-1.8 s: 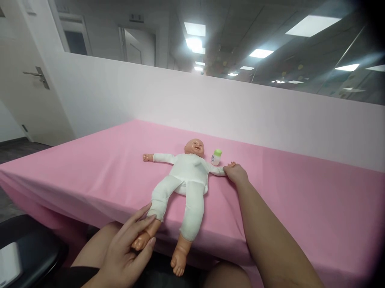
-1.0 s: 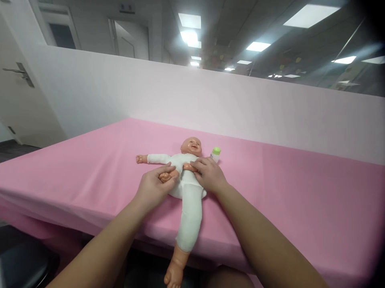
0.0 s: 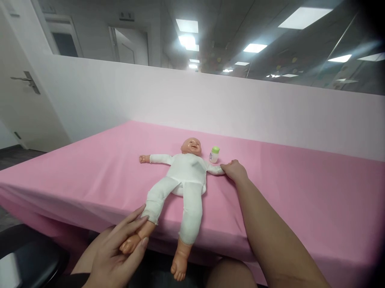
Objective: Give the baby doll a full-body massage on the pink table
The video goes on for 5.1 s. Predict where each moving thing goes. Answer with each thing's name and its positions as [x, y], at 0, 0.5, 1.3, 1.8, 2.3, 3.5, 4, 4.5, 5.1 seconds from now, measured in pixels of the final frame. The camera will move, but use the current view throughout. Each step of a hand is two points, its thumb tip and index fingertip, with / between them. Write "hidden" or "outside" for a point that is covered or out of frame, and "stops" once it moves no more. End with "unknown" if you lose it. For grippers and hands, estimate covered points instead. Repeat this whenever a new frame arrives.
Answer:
left hand: [143, 237]/[146, 219] [168, 198]/[168, 182] [156, 222]/[157, 202] [145, 248]/[150, 221] [159, 142]/[161, 139] unknown
right hand: [222, 166]/[229, 165] [201, 163]/[200, 159] [227, 153]/[232, 149] unknown

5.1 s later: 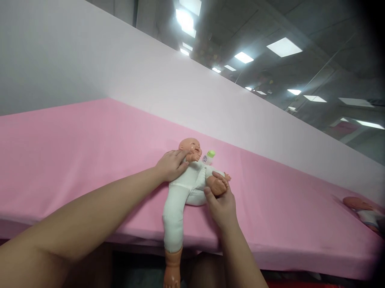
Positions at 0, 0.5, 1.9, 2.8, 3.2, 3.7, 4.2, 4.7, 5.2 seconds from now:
left hand: [189, 162]/[192, 152] [168, 141]/[162, 142] [168, 145]/[165, 145] [183, 154]/[182, 149] [192, 165]/[189, 161] [182, 152]/[179, 153] unknown
right hand: [206, 187]/[213, 174] [194, 280]/[201, 251] [213, 209]/[223, 193] [207, 255]/[214, 233] [195, 191]/[199, 178] [201, 185]/[208, 177] [204, 262]/[207, 245] [204, 247]/[209, 231] [196, 195]/[197, 183]

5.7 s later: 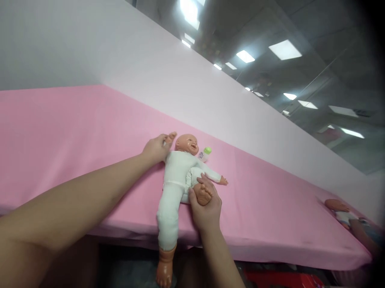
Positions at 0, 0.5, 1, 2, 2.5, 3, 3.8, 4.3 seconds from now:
left hand: [172, 140]/[170, 142] [156, 137]/[154, 138] [169, 137]/[168, 131] [165, 136]/[163, 139] [146, 128]/[146, 133] [185, 156]/[184, 150] [179, 151]/[179, 144] [153, 135]/[151, 138]
right hand: [192, 190]/[197, 180] [200, 238]/[205, 222] [194, 239]/[200, 222] [195, 201]/[201, 190] [190, 248]/[193, 232] [196, 217]/[202, 202] [186, 185]/[190, 175] [191, 246]/[197, 225]

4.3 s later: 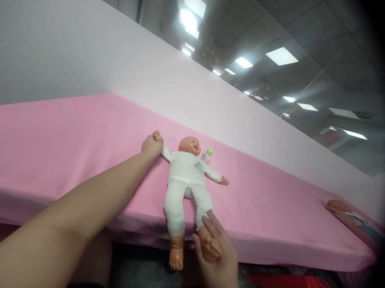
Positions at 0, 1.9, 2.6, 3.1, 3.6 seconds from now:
left hand: [159, 138]/[158, 141] [157, 140]/[155, 140] [188, 158]/[193, 154] [187, 156]/[190, 153] [159, 140]/[154, 129]
right hand: [197, 236]/[202, 218] [198, 243]/[206, 224] [199, 194]/[201, 179] [191, 182]/[192, 172] [200, 239]/[203, 222]

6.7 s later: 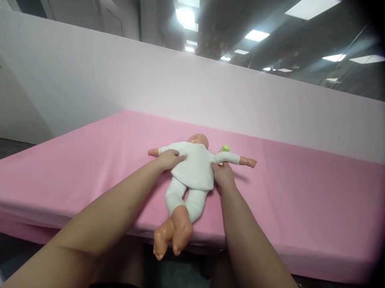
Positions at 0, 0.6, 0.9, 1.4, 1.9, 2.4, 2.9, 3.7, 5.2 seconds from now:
left hand: [188, 155]/[179, 161] [177, 197]/[190, 165] [182, 200]/[194, 166] [198, 174]/[198, 175] [196, 177]/[189, 182] [196, 170]/[189, 177] [196, 168]/[197, 167] [199, 167]/[198, 162] [196, 169]/[200, 152]
right hand: [212, 162]/[215, 159] [188, 203]/[197, 173] [204, 213]/[201, 170] [206, 169]/[207, 173] [204, 181]/[207, 186] [203, 173]/[206, 181] [201, 169]/[202, 166] [205, 168]/[203, 161] [204, 166]/[203, 155]

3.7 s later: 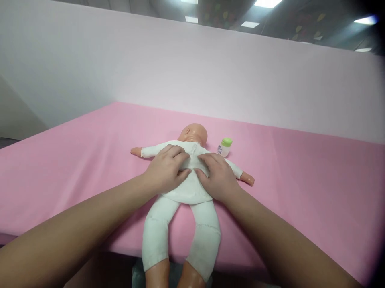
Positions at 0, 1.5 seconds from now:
left hand: [189, 169]/[190, 162] [187, 171]/[192, 150]
right hand: [198, 169]/[197, 160] [197, 166]/[197, 152]

